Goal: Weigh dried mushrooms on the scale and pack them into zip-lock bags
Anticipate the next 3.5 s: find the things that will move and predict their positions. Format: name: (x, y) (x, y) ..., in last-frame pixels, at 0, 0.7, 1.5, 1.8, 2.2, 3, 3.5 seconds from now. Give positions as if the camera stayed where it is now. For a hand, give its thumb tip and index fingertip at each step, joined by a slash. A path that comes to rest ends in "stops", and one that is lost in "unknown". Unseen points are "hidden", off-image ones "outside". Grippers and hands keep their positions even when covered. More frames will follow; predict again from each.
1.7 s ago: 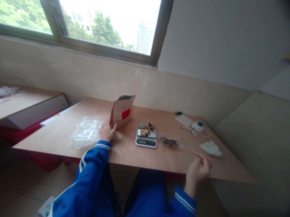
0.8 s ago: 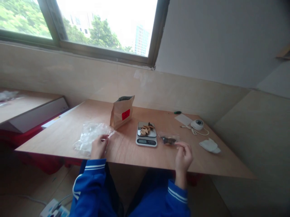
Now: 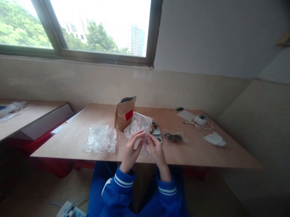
clear zip-lock bag with red seal: (140, 128) (145, 131) (137, 137) (135, 140) stops
handful of dried mushroom slices: (155, 127) (155, 127) (155, 127) (155, 127) (151, 126) (151, 126) (141, 135)
left hand: (142, 141)/(146, 134) (129, 138)/(134, 134) (129, 138)/(128, 133) stops
right hand: (148, 136)/(144, 134) (147, 136)/(147, 137) (151, 135)/(151, 137) (153, 133)/(151, 131) (145, 129)/(148, 124) (146, 128)/(149, 124) (137, 140)/(135, 133)

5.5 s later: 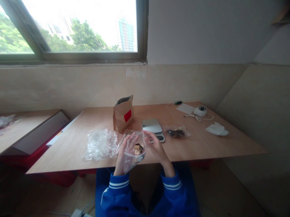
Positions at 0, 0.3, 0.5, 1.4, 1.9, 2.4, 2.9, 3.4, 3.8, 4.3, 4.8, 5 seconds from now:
clear zip-lock bag with red seal: (134, 151) (138, 148) (142, 146) (129, 152) (133, 150) (139, 146) (140, 146) (139, 148) (142, 146) stops
handful of dried mushroom slices: (138, 149) (138, 148) (142, 145) (128, 155) (138, 151) (145, 150) (146, 150) (143, 151) (145, 148) (145, 149) (143, 149) (143, 148)
left hand: (127, 139)/(131, 135) (130, 139)/(137, 135) (128, 141)/(137, 136) (121, 143)/(121, 144) (113, 139)/(117, 143) (125, 141)/(125, 140) (123, 143)/(123, 144) (121, 143)/(121, 144) (124, 142)/(124, 143) stops
right hand: (145, 138)/(143, 133) (150, 133)/(149, 135) (155, 132)/(153, 133) (140, 146)/(139, 148) (149, 137)/(148, 141) (155, 134)/(153, 137) (159, 133)/(156, 135) (157, 135)/(155, 136) stops

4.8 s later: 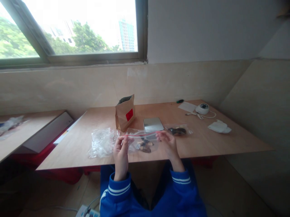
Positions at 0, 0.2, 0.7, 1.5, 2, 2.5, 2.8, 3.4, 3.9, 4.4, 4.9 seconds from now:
clear zip-lock bag with red seal: (143, 143) (143, 142) (144, 143) (143, 144) (143, 144) (143, 145) (145, 143) (146, 143) (145, 145) (144, 145) (146, 148)
handful of dried mushroom slices: (145, 146) (145, 145) (147, 144) (144, 147) (146, 147) (146, 148) (147, 146) (148, 146) (147, 147) (146, 147) (150, 149)
left hand: (127, 137)/(127, 138) (126, 138)/(127, 139) (129, 138)/(129, 140) (129, 139)/(128, 139) (128, 140)/(129, 139) (131, 140)/(131, 140) (133, 139)/(131, 140) (135, 140)/(135, 140) (136, 142)/(136, 141) stops
right hand: (159, 133)/(156, 134) (159, 133)/(157, 134) (160, 133)/(158, 135) (155, 134)/(152, 134) (155, 136)/(152, 137) (155, 136)/(153, 137) (156, 134)/(154, 136) (159, 133)/(157, 135) (153, 137)/(152, 136) (153, 136)/(152, 136) (156, 137)/(157, 141)

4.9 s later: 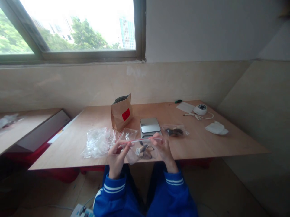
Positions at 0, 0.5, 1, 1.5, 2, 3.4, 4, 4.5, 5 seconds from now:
handful of dried mushroom slices: (145, 151) (139, 151) (139, 152) (140, 152) (142, 152) (142, 150) (143, 150) (141, 151) (139, 150)
left hand: (131, 144)/(130, 144) (127, 142)/(128, 141) (128, 142)/(127, 143) (129, 143)/(127, 142) (130, 142)/(131, 142) (133, 144)/(133, 142) (135, 144)/(135, 142) (137, 144)/(136, 142) (136, 142)/(136, 140)
right hand: (151, 138)/(152, 143) (146, 140)/(142, 139) (145, 143)/(143, 140) (145, 139)/(146, 143) (147, 142)/(144, 141) (145, 141)/(145, 143) (147, 141)/(145, 142) (143, 142)/(143, 145) (143, 139)/(141, 139)

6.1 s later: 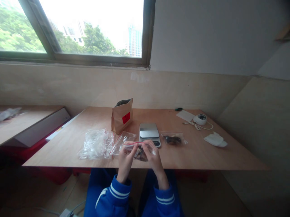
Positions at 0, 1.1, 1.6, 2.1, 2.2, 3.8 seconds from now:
brown paper pouch with red label: (122, 116) (122, 116) (122, 116) (122, 116) (123, 118) (129, 129)
clear zip-lock bag with red seal: (140, 151) (176, 147) (175, 147) (170, 137) stops
handful of dried mushroom slices: (140, 154) (180, 153) (177, 150) (173, 142) (172, 139) (172, 139)
left hand: (138, 144)/(137, 144) (108, 141)/(113, 144) (115, 140)/(112, 138) (120, 129)/(114, 122) (121, 129)/(114, 122) (119, 132)/(117, 128)
right hand: (144, 143)/(141, 146) (190, 141)/(186, 144) (174, 150)/(182, 145) (167, 134)/(171, 129) (157, 130)/(156, 124) (138, 135)/(134, 134)

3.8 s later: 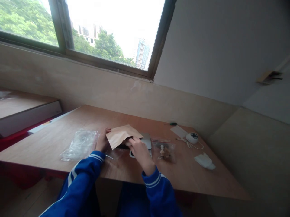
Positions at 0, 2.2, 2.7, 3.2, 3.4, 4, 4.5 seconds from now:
brown paper pouch with red label: (123, 136) (120, 124) (121, 125) (122, 127) (122, 127) (123, 131) (125, 139)
right hand: (132, 145)/(127, 143) (144, 140)/(144, 139) (152, 133)/(149, 132) (132, 130)/(129, 130) (132, 130)/(128, 130) (129, 134)/(127, 136) unknown

